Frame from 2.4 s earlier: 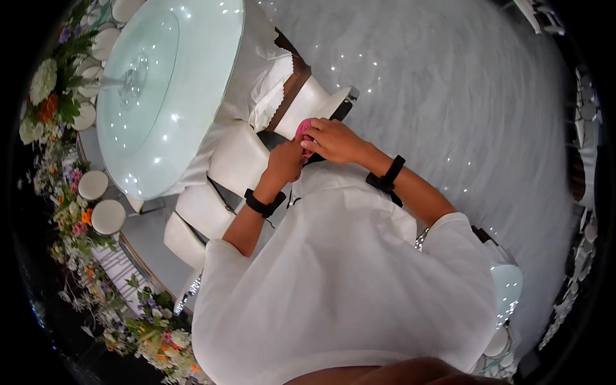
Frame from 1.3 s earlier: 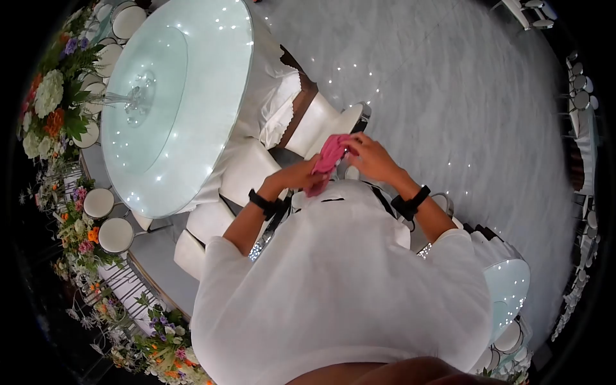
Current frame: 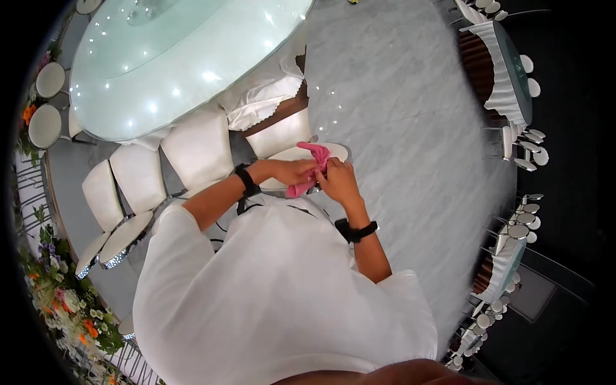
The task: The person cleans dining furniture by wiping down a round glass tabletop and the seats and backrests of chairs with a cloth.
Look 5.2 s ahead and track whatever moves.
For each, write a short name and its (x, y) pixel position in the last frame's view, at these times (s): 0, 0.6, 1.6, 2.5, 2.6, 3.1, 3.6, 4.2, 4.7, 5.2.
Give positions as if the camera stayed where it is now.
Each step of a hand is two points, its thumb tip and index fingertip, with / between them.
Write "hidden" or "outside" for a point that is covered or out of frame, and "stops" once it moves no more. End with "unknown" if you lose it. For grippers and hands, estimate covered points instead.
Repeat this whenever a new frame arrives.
pink cleaning cloth: (312, 166) (312, 167) (312, 167) (287, 167) (288, 172) (315, 175) (342, 159) (329, 150) (282, 187) (283, 178)
left hand: (311, 173)/(323, 164) (290, 175)/(293, 167) (234, 185)/(230, 180) (191, 263)/(192, 267) (207, 258)/(207, 258) (283, 149)/(290, 156) (336, 168)/(331, 162) (347, 165)/(341, 164) (298, 205)/(283, 192) (302, 187)/(290, 170)
right hand: (321, 172)/(328, 168) (316, 161)/(317, 160) (333, 163)/(336, 163) (289, 175)/(298, 172) (290, 186)/(300, 182) (323, 178)/(328, 183) (334, 173)/(333, 167) (334, 149)/(327, 146) (289, 184)/(284, 166) (296, 168)/(287, 162)

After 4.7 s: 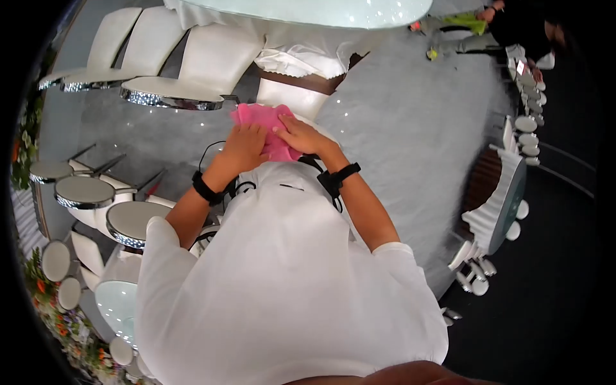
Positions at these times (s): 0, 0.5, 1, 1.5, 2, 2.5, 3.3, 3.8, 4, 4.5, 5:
pink cleaning cloth: (267, 128) (272, 124) (317, 137) (325, 135) (360, 94) (372, 8) outside (408, 0) (401, 7) (397, 12) (415, 16)
left hand: (269, 154)/(265, 131) (281, 145)/(286, 121) (331, 156)/(332, 139) (349, 154)/(338, 139) (351, 104)/(335, 96) (323, 55)/(294, 62) (342, 54)/(328, 50) (331, 54)/(322, 58) (261, 69)/(259, 72) outside outside
right hand: (275, 130)/(282, 115) (291, 125)/(285, 116) (335, 144)/(325, 132) (342, 147)/(337, 143) (372, 86)/(370, 85) (348, 11)/(344, 6) (395, 2)/outside (393, 2)/outside (381, 8)/(386, 1) (393, 18)/(393, 10) (407, 13)/(408, 10)

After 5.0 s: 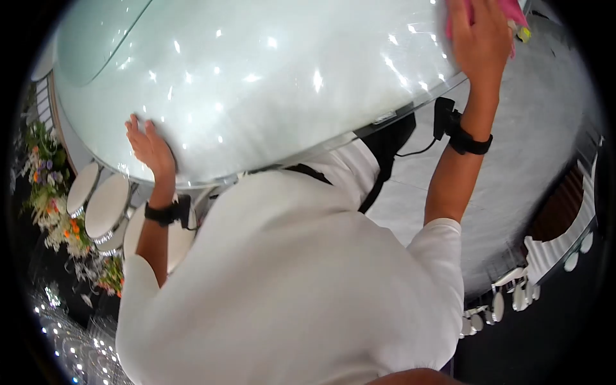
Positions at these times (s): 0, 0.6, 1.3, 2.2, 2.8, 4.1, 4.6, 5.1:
pink cleaning cloth: (491, 13) (273, 119) (261, 111) (292, 102) (356, 114) (293, 134) (410, 91) (373, 114)
left hand: (149, 122)/(132, 114) (174, 155)/(163, 125) (324, 168)/(318, 135) (323, 182)/(320, 147) (331, 190)/(354, 185) unknown
right hand: outside (225, 133)/(228, 102) (279, 172)/(293, 139) (303, 146)/(314, 130) (337, 149)/(350, 132) (273, 183)/(275, 153) (429, 55)/(444, 35) (361, 109)/(381, 92)

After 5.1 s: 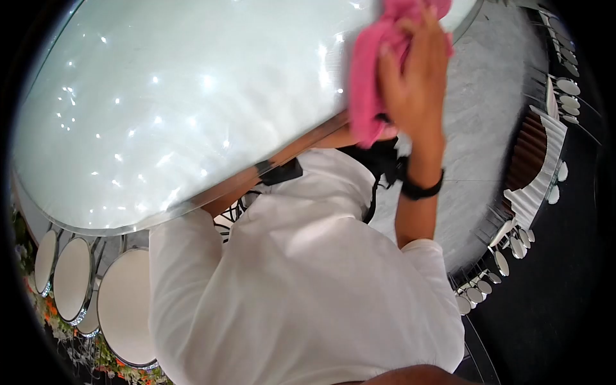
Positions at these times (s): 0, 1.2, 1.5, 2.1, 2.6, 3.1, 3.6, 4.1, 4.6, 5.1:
pink cleaning cloth: (380, 63) (211, 102) (118, 154) (96, 164) (214, 79) (349, 67) (207, 78) (422, 15) outside (494, 208)
right hand: (364, 59)/(387, 35) (198, 175)/(181, 138) (152, 210)/(129, 184) (136, 218)/(99, 198) (237, 167)/(203, 125) (341, 132)/(342, 83) (232, 142)/(203, 91) (404, 75)/(408, 39) (399, 36)/(412, 11) (492, 213)/(493, 208)

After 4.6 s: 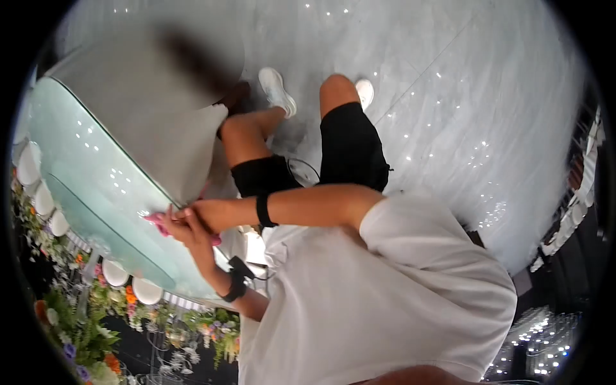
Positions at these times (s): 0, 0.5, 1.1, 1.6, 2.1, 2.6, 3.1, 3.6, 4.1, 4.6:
pink cleaning cloth: (166, 223) (489, 98) (545, 200) (561, 159) hidden hidden hidden hidden hidden hidden
left hand: (189, 207)/(170, 202) (433, 94)/(413, 52) unknown
right hand: (194, 221)/(180, 217) (490, 109)/(485, 101) (551, 194)/(549, 189) (561, 157)/(559, 152) unknown

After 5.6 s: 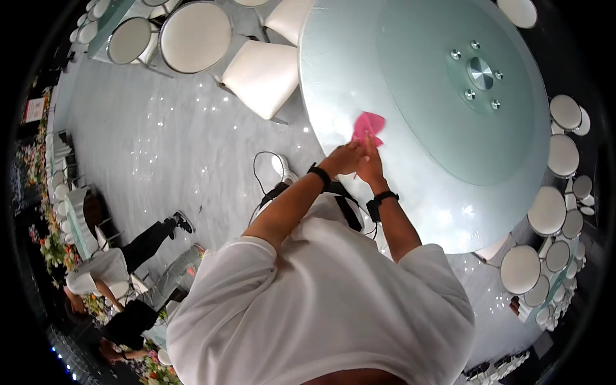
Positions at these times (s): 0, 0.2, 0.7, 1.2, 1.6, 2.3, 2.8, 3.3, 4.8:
pink cleaning cloth: (368, 130) (390, 156) (298, 91) (176, 86) (150, 54) (156, 27) (159, 24) (176, 16) (178, 12)
left hand: (372, 163)/(369, 153) (381, 177)/(373, 173) (265, 133)/(271, 119) (186, 94)/(174, 77) (153, 74)/(148, 63) (153, 57)/(158, 56) (150, 40)/(153, 24) (164, 26)/(174, 12) (175, 20)/(187, 11)
right hand: (359, 156)/(366, 139) (363, 172)/(370, 155) (273, 114)/(277, 101) (176, 91)/(176, 80) (150, 66)/(146, 50) (149, 44)/(151, 27) (161, 24)/(173, 12) (177, 16)/(187, 10) (172, 14)/(175, 19)

